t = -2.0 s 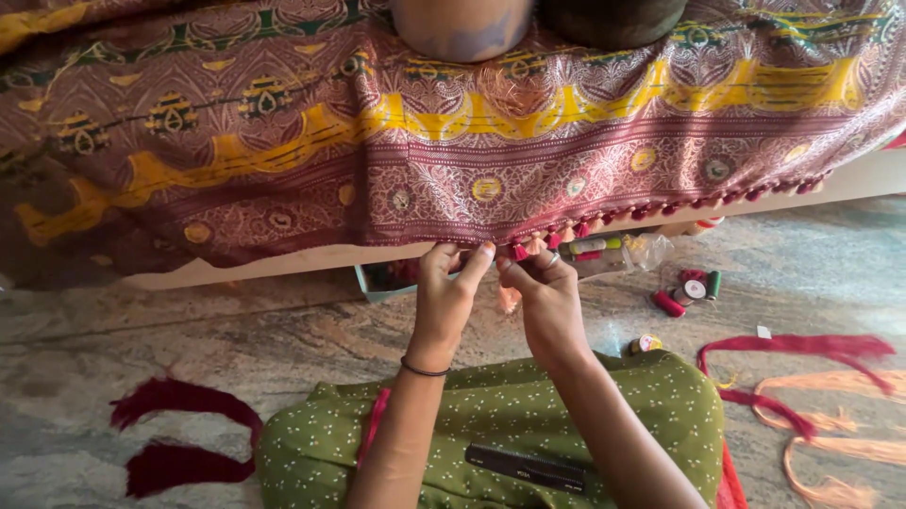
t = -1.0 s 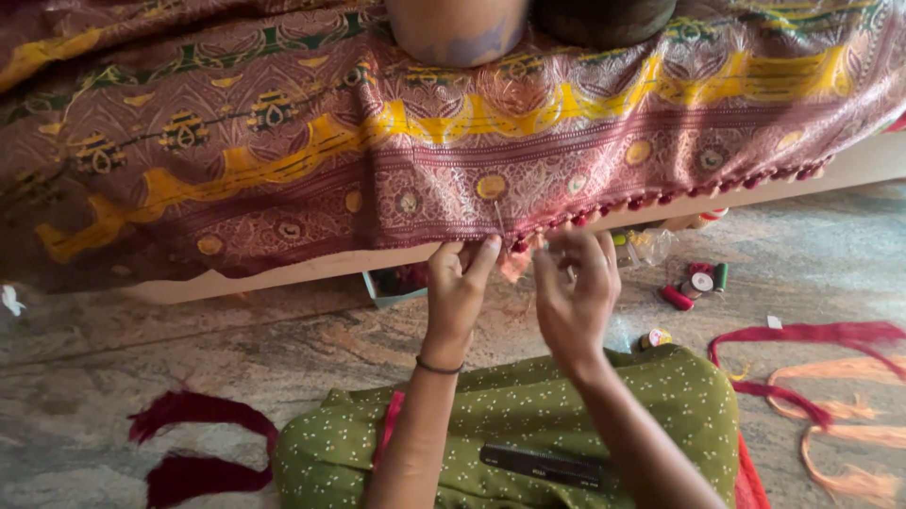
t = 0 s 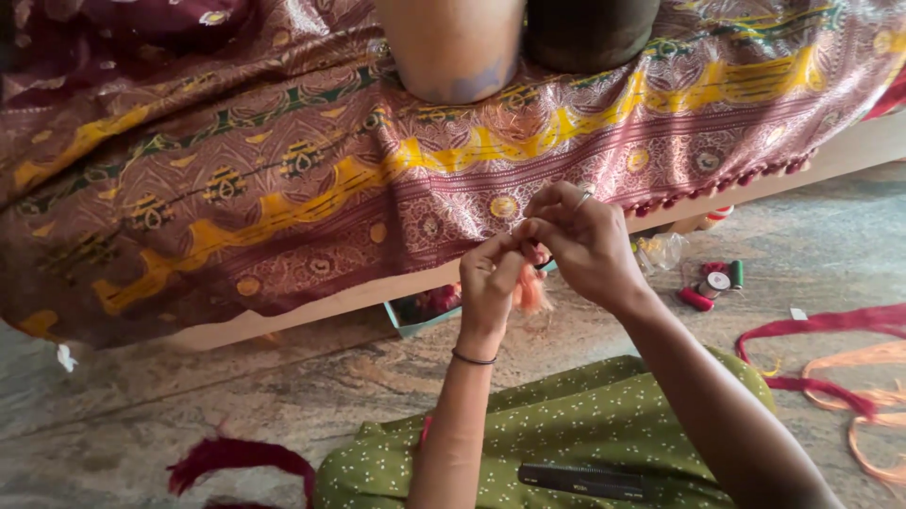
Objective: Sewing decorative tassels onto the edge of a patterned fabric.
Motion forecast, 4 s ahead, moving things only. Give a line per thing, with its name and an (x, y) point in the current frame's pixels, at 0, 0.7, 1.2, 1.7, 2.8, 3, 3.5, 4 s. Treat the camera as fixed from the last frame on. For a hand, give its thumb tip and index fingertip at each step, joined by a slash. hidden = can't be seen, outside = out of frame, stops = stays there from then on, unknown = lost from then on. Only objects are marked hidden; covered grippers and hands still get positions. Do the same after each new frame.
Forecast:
peach thread tassel with needle: (529, 288) (527, 284) (513, 269) (515, 255) (603, 388) (622, 338) (781, 348) (750, 400)
dark comb: (580, 482) (580, 482) (580, 482) (580, 482) (580, 482) (555, 473) outside (721, 430)
left hand: (519, 250)/(537, 243) (509, 254)/(527, 255) (493, 271)/(521, 261) (503, 269)/(508, 249) (607, 386)/(609, 379) (631, 355)/(633, 353) (763, 361)/(766, 358) (706, 407)/(709, 404)
right hand: (534, 222)/(531, 212) (529, 215)/(532, 213) (540, 156)/(539, 146) (569, 200)/(574, 187) (618, 398)/(610, 393) (593, 466)/(593, 452) outside/(731, 502) (762, 450)/(759, 437)

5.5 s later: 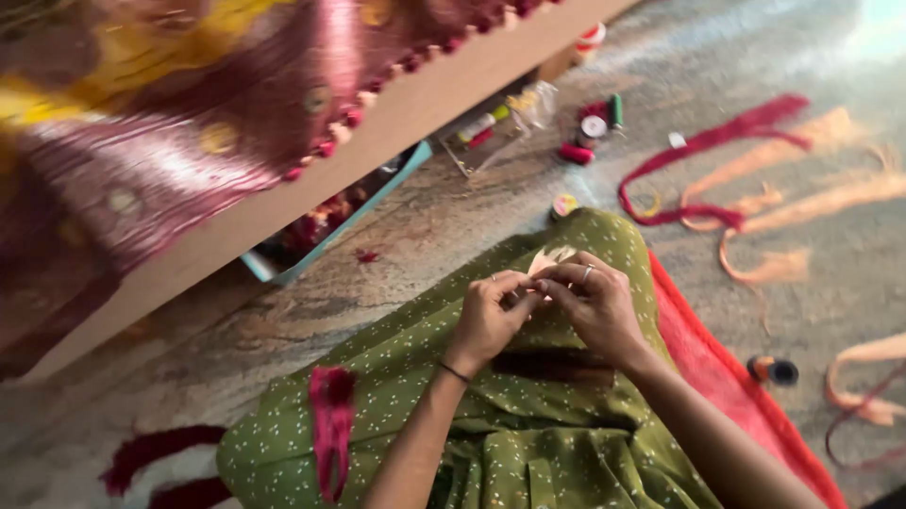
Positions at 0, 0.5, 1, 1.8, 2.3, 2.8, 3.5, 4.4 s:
peach thread tassel with needle: (548, 264) (543, 250) (521, 254) (390, 261) (350, 236) (327, 242) (273, 241) (284, 229)
right hand: (545, 288)/(542, 276) (548, 285)/(544, 275) (513, 294)/(509, 284) (377, 245)/(372, 237) (333, 209)/(328, 194) (305, 213)/(300, 203) (252, 189)/(258, 162) (228, 142)/(211, 152)

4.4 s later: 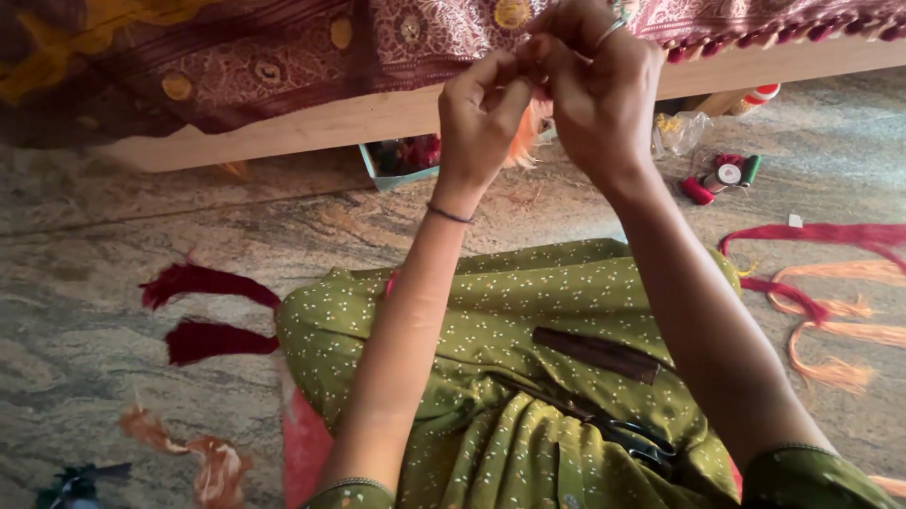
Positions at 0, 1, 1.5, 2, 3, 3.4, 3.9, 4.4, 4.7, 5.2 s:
peach thread tassel with needle: (525, 134) (523, 128) (525, 98) (528, 84) hidden hidden hidden hidden hidden (529, 134)
left hand: (528, 78)/(544, 67) (517, 74)/(529, 78) (509, 78)/(537, 79) (523, 97)/(534, 90) (505, 112)/(486, 134) (491, 124)/(480, 112) (521, 112)/(521, 130) (511, 136)/(504, 121) (510, 103)/(521, 118) (528, 101)/(533, 138)
right hand: (555, 33)/(535, 36) outside/(527, 13) unknown

